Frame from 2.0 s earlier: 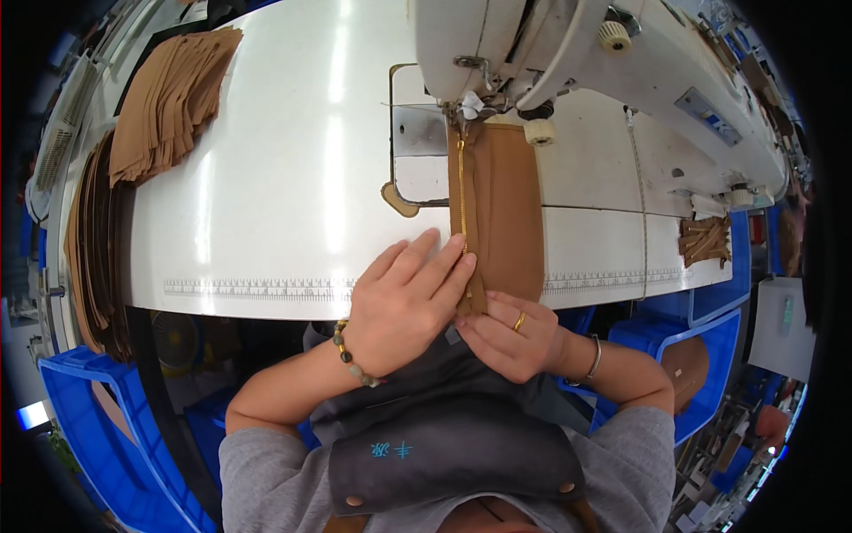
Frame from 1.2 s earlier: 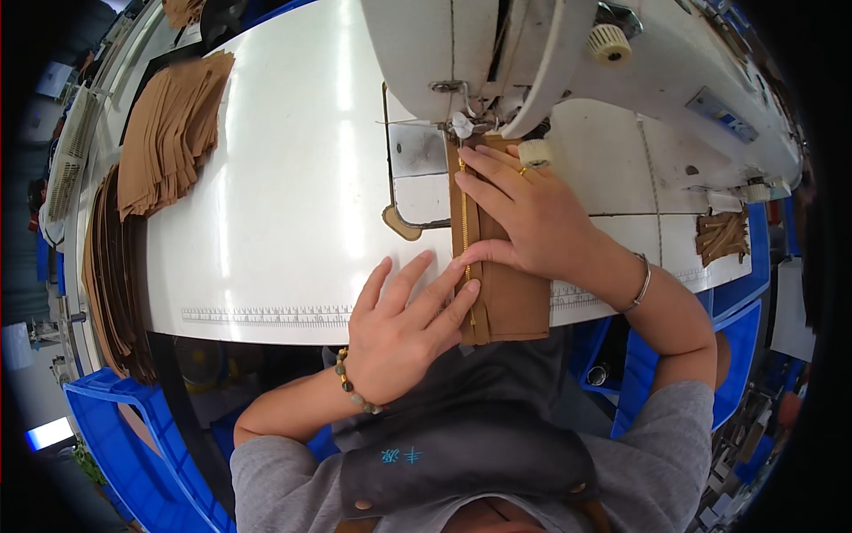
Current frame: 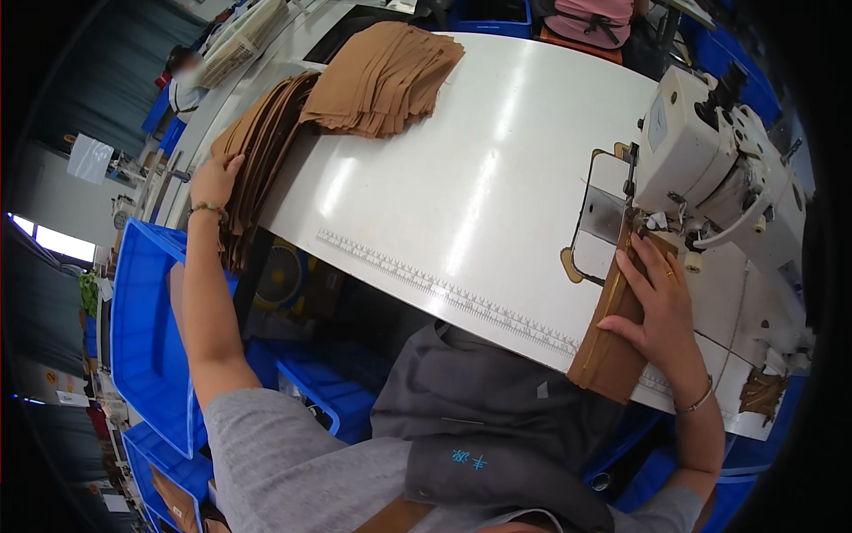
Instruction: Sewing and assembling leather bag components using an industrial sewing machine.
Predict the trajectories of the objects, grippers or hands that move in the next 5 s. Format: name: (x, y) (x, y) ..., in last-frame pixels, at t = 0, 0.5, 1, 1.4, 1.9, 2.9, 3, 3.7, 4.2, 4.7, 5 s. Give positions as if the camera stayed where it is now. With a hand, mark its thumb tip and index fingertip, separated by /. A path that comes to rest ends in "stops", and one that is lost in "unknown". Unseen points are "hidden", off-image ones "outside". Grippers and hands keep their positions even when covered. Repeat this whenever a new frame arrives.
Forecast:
brown pocket piece with gold zipper: (622, 309) (622, 308) (618, 312) (590, 346) (588, 349) (596, 308) stops
brown leather panel with slot: (240, 147) (215, 101) (515, 287) (571, 348) (562, 343) (569, 299) (566, 299) (570, 295) stops
left hand: (237, 154)/(230, 159) (178, 117)/(176, 117) (497, 352)/(546, 300) (598, 309)/(638, 274) (590, 280)/(618, 240) (592, 245)/(605, 216) (580, 275)/(606, 236) (588, 267)/(615, 236) (586, 265)/(615, 237) (585, 263)/(615, 236) (594, 258)/(614, 239)
right hand: (598, 328)/(623, 254) (598, 325)/(622, 253) (592, 330)/(619, 259) (595, 322)/(621, 258) (592, 328)/(621, 264) (614, 312)/(616, 260) stops

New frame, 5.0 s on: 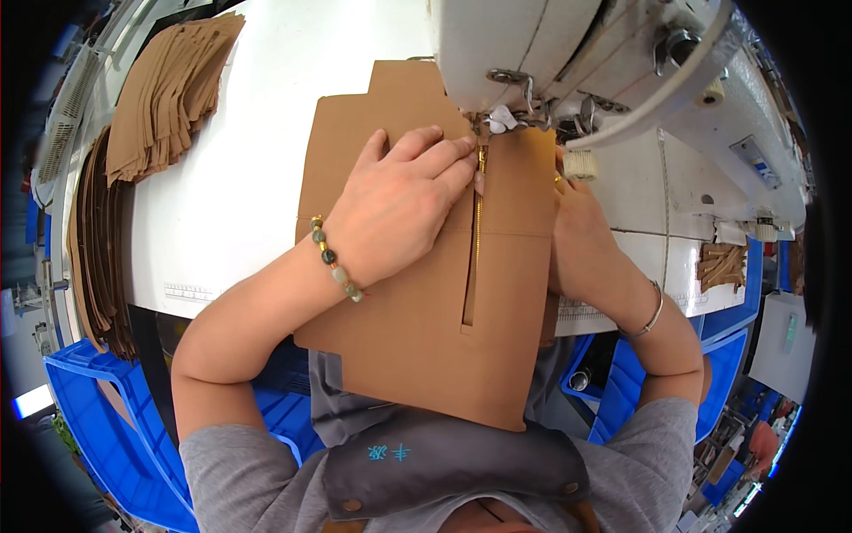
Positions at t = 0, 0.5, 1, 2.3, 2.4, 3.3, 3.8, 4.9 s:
left hand: (448, 189)/(467, 157) (464, 203)/(471, 160) (472, 202)/(475, 155) (471, 211)/(467, 151) (470, 213)/(468, 152) (466, 216)/(468, 155) (468, 238)/(479, 181) (467, 248)/(466, 169)
right hand: (503, 238)/(483, 182) (590, 208)/(590, 201) unknown

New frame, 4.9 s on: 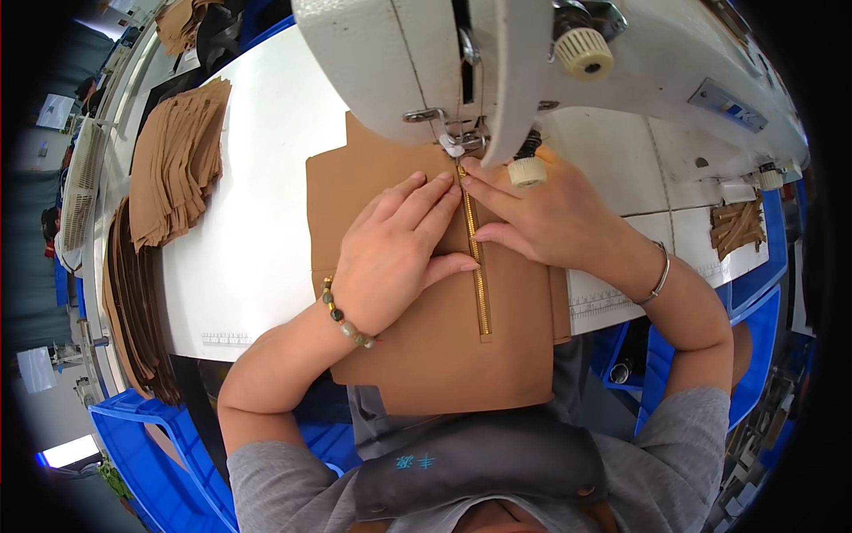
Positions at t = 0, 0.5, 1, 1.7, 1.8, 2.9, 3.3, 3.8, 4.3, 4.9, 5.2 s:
brown pocket piece with gold zipper: (475, 249) (477, 241) (474, 232) (473, 227) (473, 225) (501, 273) (505, 271) (474, 216) (473, 213) (471, 217) (472, 223)
brown leather panel with slot: (431, 261) (430, 252) (429, 245) (428, 243) (428, 243) (419, 231) (417, 227) (432, 233) stops
left hand: (467, 265)/(451, 191) (468, 249)/(449, 175) (467, 241)/(447, 169) (465, 232)/(444, 167) (464, 232)/(444, 166) (412, 298)/(417, 278) (411, 296)/(410, 270) (451, 357)/(476, 310) (454, 354)/(478, 314) (469, 364)/(480, 312) (490, 388)/(477, 318)
right hand: (478, 241)/(484, 198) (479, 225)/(474, 173) (477, 219)/(486, 178) (485, 193)/(489, 175) (485, 190)/(490, 175) (500, 315)/(493, 301) (503, 321)/(502, 312) (507, 342)/(491, 326) (506, 340)/(493, 324) (507, 357)/(502, 342) (566, 327)/(573, 317)

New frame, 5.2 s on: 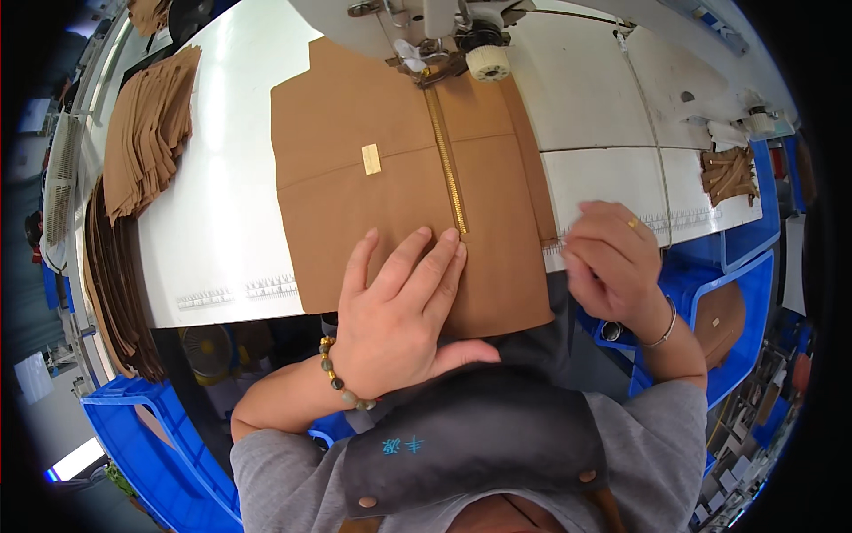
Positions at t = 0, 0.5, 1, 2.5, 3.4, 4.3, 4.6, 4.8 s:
brown pocket piece with gold zipper: (445, 155) (444, 151) (440, 141) (434, 107) (434, 105) hidden hidden hidden
brown leather panel with slot: (402, 164) (401, 163) (400, 153) (395, 108) (392, 97) (366, 84) stops
left hand: (475, 334)/(456, 255) (445, 264)/(440, 194) (450, 250)/(429, 151) (436, 183)/(420, 112) (435, 204)/(428, 139) (435, 165)/(422, 105) stops
right hand: (553, 262)/(561, 251) (492, 272)/(479, 243) (480, 261)/(459, 158) (463, 200)/(454, 142) (459, 179)/(454, 142) (471, 136)/(456, 108) (466, 144)/(454, 114) (461, 153)/(455, 114)

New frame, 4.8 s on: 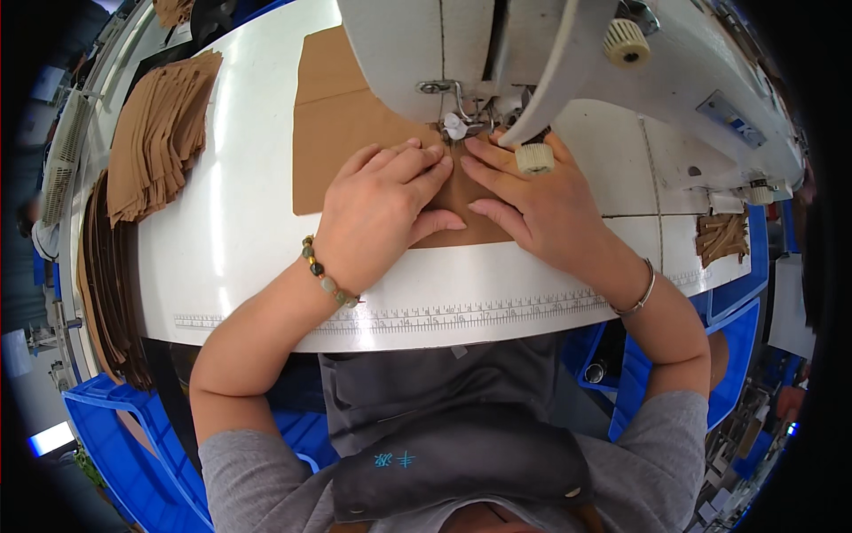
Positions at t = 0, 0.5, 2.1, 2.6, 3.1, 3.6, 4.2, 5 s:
brown pocket piece with gold zipper: hidden hidden (540, 141) (540, 212) (538, 215) (571, 204) (578, 150) (517, 163)
brown leather panel with slot: (394, 129) (392, 125) (505, 152) (506, 154) (510, 143) (530, 137) (538, 156) (502, 157)
left hand: (452, 224)/(444, 159) (452, 213)/(445, 149) (447, 218)/(443, 167) (448, 213)/(443, 166) (433, 204)/(444, 162) (495, 167)/(510, 134) (489, 206)/(523, 152) (414, 201)/(442, 182)
right hand: (476, 210)/(475, 171) (476, 200)/(478, 165) (477, 265)/(485, 224) unknown

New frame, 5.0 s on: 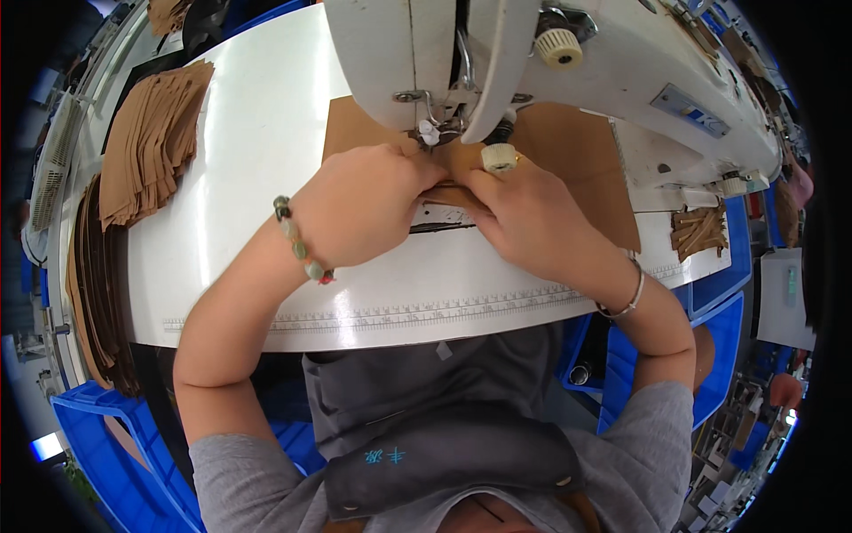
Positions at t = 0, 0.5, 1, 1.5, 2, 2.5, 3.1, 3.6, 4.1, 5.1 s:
brown pocket piece with gold zipper: (491, 168) (458, 177) (459, 177) (466, 178) (473, 180) (486, 162) (492, 159) (490, 156) (484, 158) (496, 150)
brown leather panel with slot: (477, 163) (456, 158) (448, 154) (451, 161) (455, 162) (458, 150) (468, 152) (467, 153) (464, 151) (472, 147)
left hand: (394, 206)/(420, 188) (353, 218)/(350, 180) (403, 130)/(408, 106) (400, 120)/(402, 94) (393, 216)/(393, 179) (416, 212)/(421, 169) (432, 208)/(429, 162) (436, 202)/(431, 160) (441, 201)/(432, 165) (434, 206)/(431, 161)
right hand: (474, 219)/(467, 181) (480, 182)/(470, 166) (484, 185)/(472, 166) (486, 211)/(478, 185) (456, 258)/(456, 177) (463, 245)/(462, 159) (782, 131)/(774, 123) (779, 171)/(775, 163) (786, 155)/(776, 156) (744, 195)/(733, 169)

